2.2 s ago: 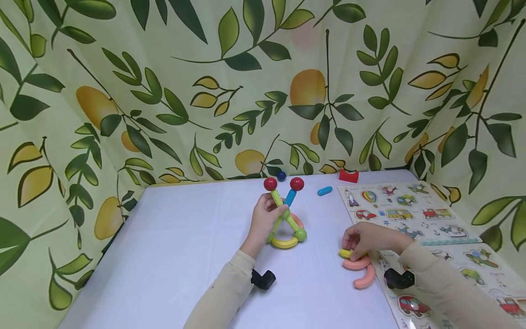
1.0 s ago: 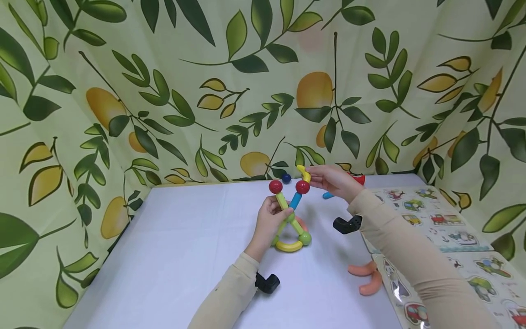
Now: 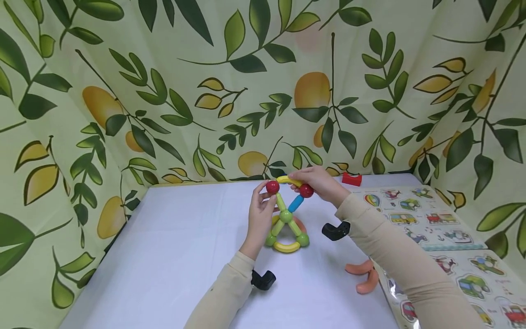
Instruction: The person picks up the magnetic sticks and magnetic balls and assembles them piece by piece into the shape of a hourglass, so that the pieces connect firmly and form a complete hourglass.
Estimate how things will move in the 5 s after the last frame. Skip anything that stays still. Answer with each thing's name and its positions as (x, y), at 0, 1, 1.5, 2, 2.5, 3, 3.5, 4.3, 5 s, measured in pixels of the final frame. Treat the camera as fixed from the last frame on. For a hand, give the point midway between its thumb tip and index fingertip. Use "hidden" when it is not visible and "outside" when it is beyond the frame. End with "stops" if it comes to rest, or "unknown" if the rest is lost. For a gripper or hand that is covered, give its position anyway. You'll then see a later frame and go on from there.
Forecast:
yellow curved magnetic stick: (289, 180) (288, 182) (289, 183) (289, 183) (282, 182) (277, 180) stops
short blue magnetic stick: hidden hidden hidden hidden (326, 196) (314, 192) (292, 202) (283, 208) (283, 209)
left hand: (274, 189) (285, 199) (290, 203) (289, 204) (283, 203) (278, 199) stops
right hand: (292, 178) (291, 182) (294, 177) (314, 180) (328, 198) (318, 189) (297, 204) (287, 209) (297, 176)

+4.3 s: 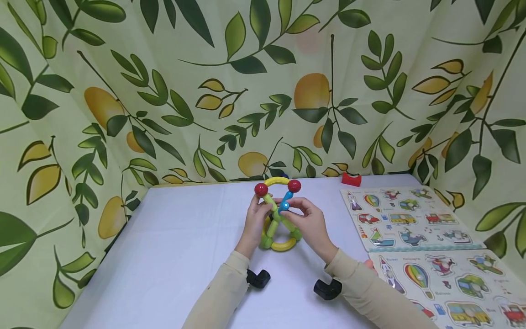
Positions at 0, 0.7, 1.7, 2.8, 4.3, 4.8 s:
pink curved magnetic stick: hidden hidden hidden hidden (356, 268) (337, 230)
right hand: (287, 208) (297, 177) unknown

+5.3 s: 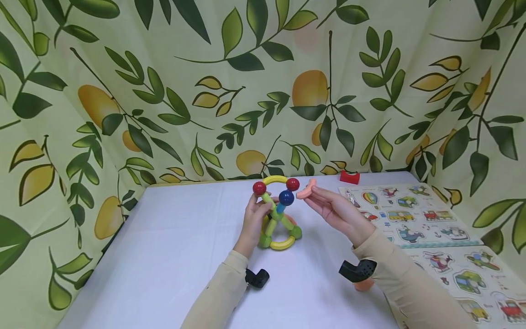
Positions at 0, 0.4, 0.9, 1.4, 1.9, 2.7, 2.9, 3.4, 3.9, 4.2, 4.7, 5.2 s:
yellow curved magnetic stick: (275, 178) (275, 178) (275, 178) (275, 178) (275, 178) (269, 181) (266, 184) stops
short blue magnetic stick: (280, 207) (280, 209) (278, 211) (278, 211) (278, 211) (282, 211) (288, 207) (292, 204) stops
dark blue magnetic ball: (286, 197) (283, 199) (281, 203) (280, 203) (280, 203) (287, 203) (296, 198) (301, 193) stops
pink curved magnetic stick: (307, 191) (300, 193) (296, 195) (295, 196) (296, 196) (296, 191) (295, 183) stops
pink curved magnetic stick: (365, 285) (365, 285) (365, 285) (365, 285) (365, 285) (365, 285) (365, 285) (365, 285) (365, 285) (365, 281) (312, 232) (296, 213)
left hand: (273, 197) (272, 197) (272, 196) (272, 197) (272, 196) (273, 202) (275, 202) (266, 188) stops
right hand: (315, 186) (308, 189) (302, 192) (302, 192) (303, 195) (299, 227) (302, 220) (325, 241) (360, 279) (361, 285) (312, 231) (298, 212)

